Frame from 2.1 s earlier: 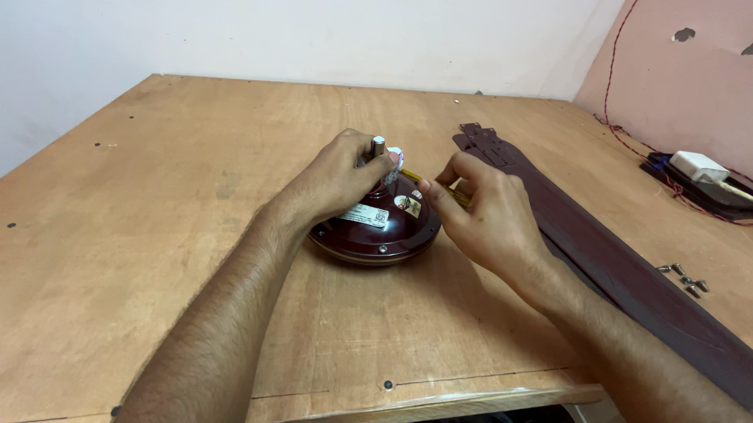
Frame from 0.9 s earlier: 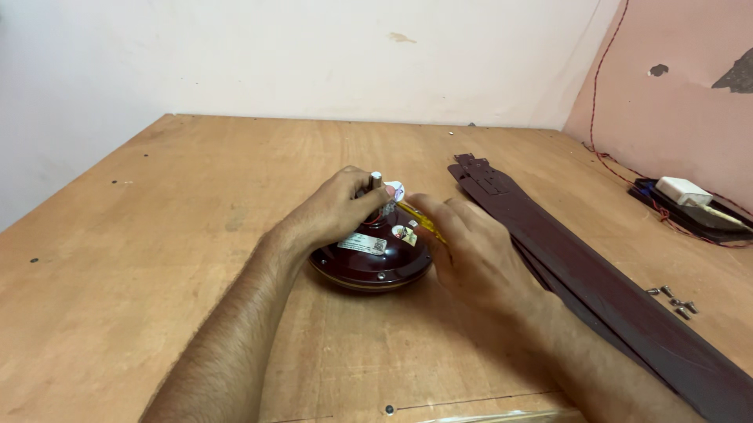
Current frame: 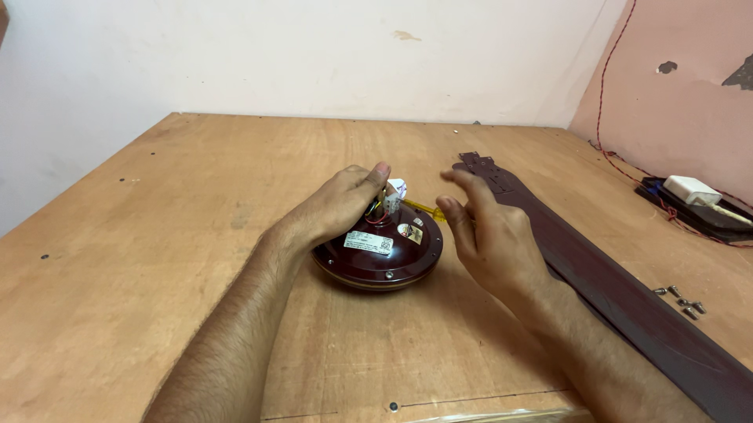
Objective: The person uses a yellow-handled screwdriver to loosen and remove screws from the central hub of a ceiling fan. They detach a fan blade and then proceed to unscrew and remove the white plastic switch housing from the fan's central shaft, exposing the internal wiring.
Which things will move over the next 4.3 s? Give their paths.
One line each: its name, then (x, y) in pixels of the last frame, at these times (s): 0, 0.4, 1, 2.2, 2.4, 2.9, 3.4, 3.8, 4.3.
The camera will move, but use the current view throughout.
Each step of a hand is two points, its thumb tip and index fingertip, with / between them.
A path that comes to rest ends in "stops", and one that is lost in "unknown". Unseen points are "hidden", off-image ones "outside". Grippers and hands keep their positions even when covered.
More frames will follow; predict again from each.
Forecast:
yellow screwdriver: (437, 213) (441, 215) (440, 213) (428, 218) (426, 216) (425, 217) (425, 216) (424, 221) (437, 228)
right hand: (439, 206)/(447, 175) (428, 218)/(441, 174) (441, 202)/(447, 175) (436, 219)/(441, 211) (435, 219)/(440, 212) (434, 220)/(442, 219) (434, 219)/(440, 220) (432, 230)/(436, 233) (433, 236)/(424, 191)

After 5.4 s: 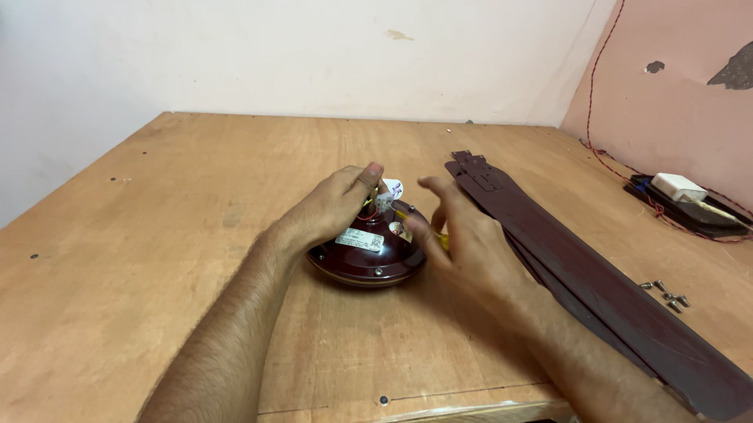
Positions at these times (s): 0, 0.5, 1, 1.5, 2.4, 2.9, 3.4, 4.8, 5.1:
yellow screwdriver: (431, 231) (428, 232) (429, 231) (425, 223) (411, 196) (412, 197) (420, 195) (459, 169) (440, 186)
left hand: (376, 164)/(381, 197) (375, 164)/(380, 196) (375, 164)/(381, 196) (373, 164)/(384, 192) (374, 169)/(382, 181) (378, 169)/(384, 191) stops
right hand: (412, 227)/(427, 183) (409, 228)/(424, 187) (411, 227)/(424, 187) (438, 222)/(426, 190) (402, 207)/(402, 201) (414, 214)/(406, 203) (411, 202)/(409, 201) (441, 177)/(449, 177) (446, 184)/(460, 197)

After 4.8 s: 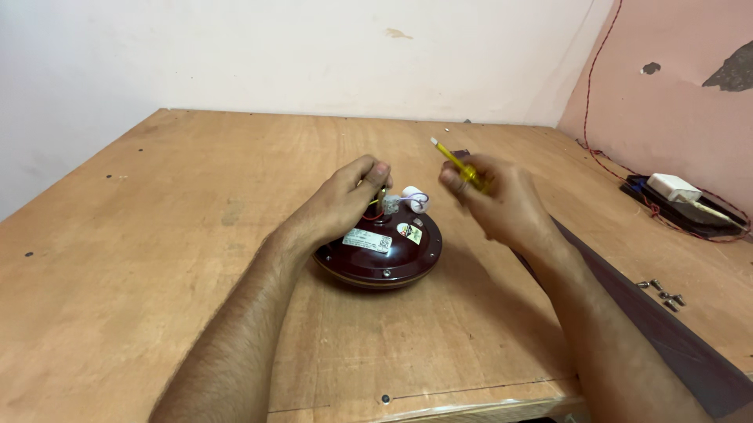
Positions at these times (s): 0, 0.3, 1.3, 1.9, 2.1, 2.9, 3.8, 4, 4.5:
yellow screwdriver: (464, 169) (445, 185) (434, 212) (435, 212) (438, 214) (439, 220) (437, 219) (432, 216) (441, 200)
right hand: (446, 177)/(453, 176) (451, 184)/(464, 197) (442, 210)/(453, 212) (435, 218)/(446, 212) (431, 219)/(443, 212) (425, 236)/(450, 174) (425, 230)/(443, 172) (434, 223)/(433, 203) (425, 203)/(425, 187)

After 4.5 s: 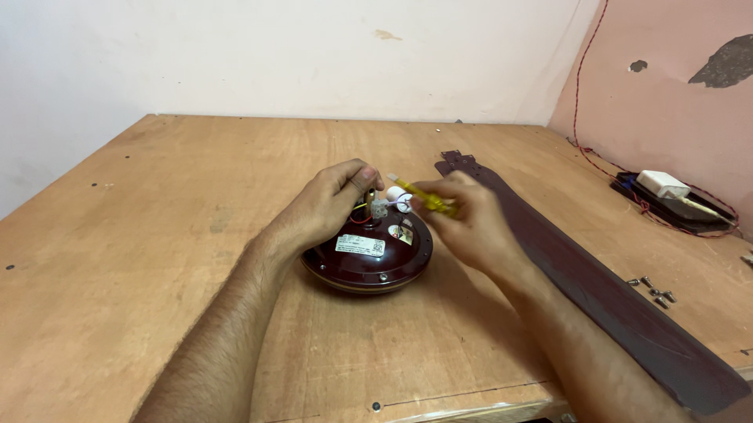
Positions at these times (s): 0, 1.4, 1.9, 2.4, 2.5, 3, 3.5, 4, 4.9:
yellow screwdriver: (429, 201) (481, 182) (479, 180) (465, 182) (459, 187) (423, 192) (419, 206) (418, 212) (415, 211)
white cylindrical capacitor: (400, 199) (462, 229) (457, 225) (453, 231) stops
right hand: (414, 204)/(413, 188) (473, 193)/(478, 192) (473, 189)/(473, 183) (455, 187)/(468, 179) (444, 190)/(459, 185) (426, 199)/(433, 196) (426, 209)/(440, 218) (425, 212)/(437, 218) (419, 213)/(431, 217)

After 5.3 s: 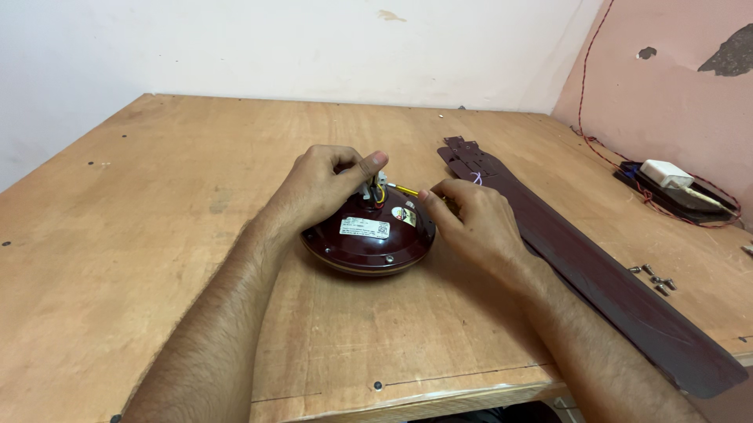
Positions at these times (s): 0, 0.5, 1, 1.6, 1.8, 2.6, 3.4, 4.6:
yellow screwdriver: (418, 194) (416, 198) (413, 201) (412, 200) (413, 197) (416, 188) (415, 184) (417, 179)
left hand: (384, 158)/(368, 185) (378, 154)/(374, 178) (374, 153)/(379, 177) (375, 153)/(376, 177) (375, 158)/(369, 178) (385, 163)/(373, 180) (385, 163)/(367, 178) (382, 172)/(368, 169)
right hand: (424, 194)/(434, 200) (422, 198)/(433, 200) (420, 201)/(433, 205) (418, 200)/(433, 206) (420, 195)/(433, 213) (421, 188)/(423, 199) (421, 178)/(424, 190) (424, 173)/(434, 190)

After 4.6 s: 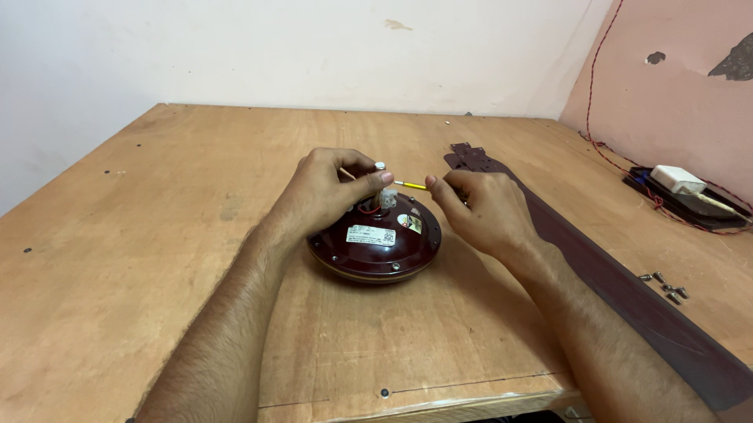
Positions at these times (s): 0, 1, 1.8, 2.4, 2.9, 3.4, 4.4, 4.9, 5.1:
yellow screwdriver: (424, 187) (424, 208) (423, 208) (420, 207) (425, 204) (433, 210) stops
right hand: (430, 181)/(440, 198) (431, 200)/(450, 218) (430, 198)/(447, 218) (427, 201)/(444, 219) (418, 207)/(434, 202) (425, 211)/(439, 204) (423, 217)/(422, 183) (430, 222)/(418, 190) (422, 226)/(412, 184)

